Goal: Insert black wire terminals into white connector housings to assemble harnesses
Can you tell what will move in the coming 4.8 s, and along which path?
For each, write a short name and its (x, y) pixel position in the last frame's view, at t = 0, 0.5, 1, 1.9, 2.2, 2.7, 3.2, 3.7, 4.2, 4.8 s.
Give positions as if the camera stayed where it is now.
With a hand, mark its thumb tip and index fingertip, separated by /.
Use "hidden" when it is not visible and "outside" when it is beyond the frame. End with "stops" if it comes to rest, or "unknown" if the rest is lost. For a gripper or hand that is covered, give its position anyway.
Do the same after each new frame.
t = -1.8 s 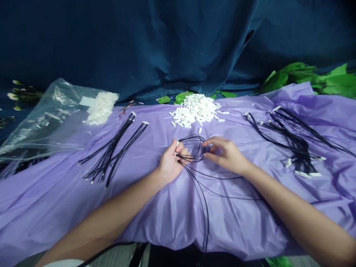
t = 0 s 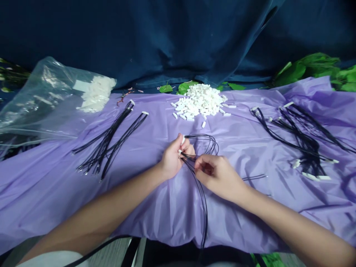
black wire harness with white connectors: (192, 156) (194, 157) (193, 154) (194, 157) (192, 159) (193, 161) (195, 163) (198, 162) (196, 161) (196, 164)
left hand: (181, 133)/(182, 150) (181, 134)/(182, 151) (177, 131)/(177, 145) (180, 133)/(180, 148) (182, 135)/(184, 152) (183, 133)/(188, 153) (187, 135)/(187, 158) (193, 140)/(196, 151) (192, 139)/(192, 149) (192, 141)/(193, 152)
right hand: (199, 172)/(196, 173) (206, 179)/(206, 180) (271, 164)/(259, 166) (239, 108)/(226, 123) (196, 146)/(197, 146) (196, 148)/(195, 147) (198, 146)/(200, 137) (203, 142)/(206, 143) (203, 148)/(201, 147) (202, 149)/(200, 148)

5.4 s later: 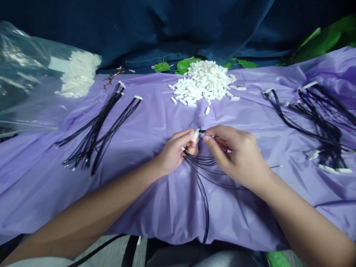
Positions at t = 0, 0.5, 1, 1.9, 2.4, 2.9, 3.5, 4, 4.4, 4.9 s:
black wire harness with white connectors: (199, 158) (199, 159) (199, 159) (198, 155) (197, 147) (198, 143) (195, 144) (193, 145) (194, 146) (195, 148)
left hand: (197, 132)/(192, 144) (196, 133)/(191, 146) (197, 132)/(194, 146) (194, 129)/(194, 138) (187, 124)/(185, 133) (186, 123)/(184, 134) (185, 123)/(183, 132) (186, 124)/(185, 131) stops
right hand: (207, 140)/(204, 142) (206, 142)/(203, 142) (205, 143)/(204, 142) (200, 137)/(199, 134) (219, 143)/(216, 129) (224, 131)/(219, 131) (204, 162)/(198, 157) (198, 159)/(196, 161) (199, 156)/(201, 162) (207, 149)/(194, 140)

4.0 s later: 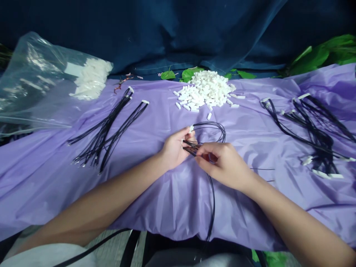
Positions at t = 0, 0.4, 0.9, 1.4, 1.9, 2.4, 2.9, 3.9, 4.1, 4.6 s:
black wire harness with white connectors: (196, 146) (197, 147) (198, 149) (201, 148) (199, 148) (200, 148) (204, 147) (204, 153) stops
left hand: (190, 128)/(189, 134) (192, 128)/(191, 135) (190, 128)/(191, 133) (191, 128)/(190, 133) (191, 127)/(189, 134) (191, 128)/(191, 133) (194, 128)/(192, 137) (200, 134)/(198, 141) stops
right hand: (200, 159)/(199, 161) (201, 157)/(203, 162) (210, 149)/(198, 141) (221, 138)/(216, 135) (207, 163)/(205, 164) (220, 144)/(211, 142) (296, 91)/(267, 97) (214, 143)/(214, 141) (213, 143)/(214, 140) (208, 144)/(208, 143)

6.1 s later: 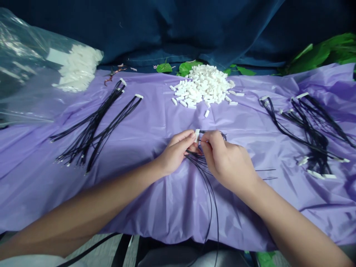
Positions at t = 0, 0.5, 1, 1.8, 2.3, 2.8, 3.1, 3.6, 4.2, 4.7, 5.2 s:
black wire harness with white connectors: (200, 157) (197, 156) (199, 147) (198, 144) (196, 142) (196, 142) (197, 143) (200, 143) (202, 147) (199, 150) (199, 151)
left hand: (198, 135)/(197, 143) (196, 132)/(198, 141) (188, 125)/(187, 133) (184, 124)/(186, 130) (182, 123)/(185, 127) (183, 124)/(185, 129) (184, 123)/(185, 130) (184, 125)/(185, 130) (191, 127)/(190, 133) (193, 130)/(194, 137) (194, 130)/(194, 139)
right hand: (204, 145)/(205, 142) (200, 143)/(202, 140) (221, 137)/(217, 132) (221, 131)/(217, 133) (208, 159)/(203, 155) (204, 156)/(202, 156) (217, 149)/(211, 148) (282, 98)/(249, 111) (232, 136)/(225, 138) (207, 144)/(206, 142) (207, 143)/(206, 141)

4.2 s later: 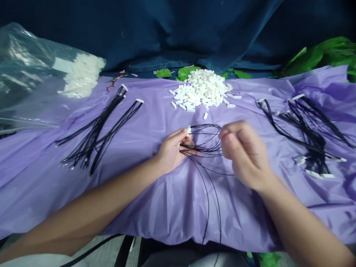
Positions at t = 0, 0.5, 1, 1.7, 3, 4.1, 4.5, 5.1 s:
left hand: (190, 130)/(189, 136) (192, 132)/(193, 139) (193, 133)/(193, 141) (193, 133)/(193, 143) (196, 134)/(197, 142) (194, 132)/(196, 140) (187, 129)/(187, 138) (184, 127)/(183, 137)
right hand: (227, 138)/(221, 140) (206, 146)/(204, 144) (205, 145)/(205, 143) (204, 145)/(204, 143) (204, 146)/(202, 142) (202, 143)/(201, 138) (225, 137)/(218, 139) (215, 142)/(211, 141)

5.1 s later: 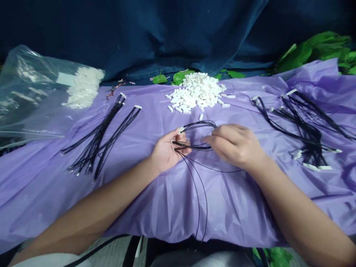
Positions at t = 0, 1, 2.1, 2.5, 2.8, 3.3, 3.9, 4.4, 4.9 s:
black wire harness with white connectors: (194, 146) (192, 146) (195, 146) (197, 150) (196, 154) stops
left hand: (180, 129)/(179, 139) (182, 131)/(182, 139) (181, 133)/(180, 138) (184, 133)/(184, 140) (191, 137)/(189, 143) (191, 138)/(192, 143) stops
right hand: (209, 142)/(205, 141) (195, 164)/(193, 157) (254, 100)/(236, 106) (272, 96)/(263, 99) (206, 144)/(209, 141) (202, 149)/(199, 150) (201, 148)/(197, 148) stops

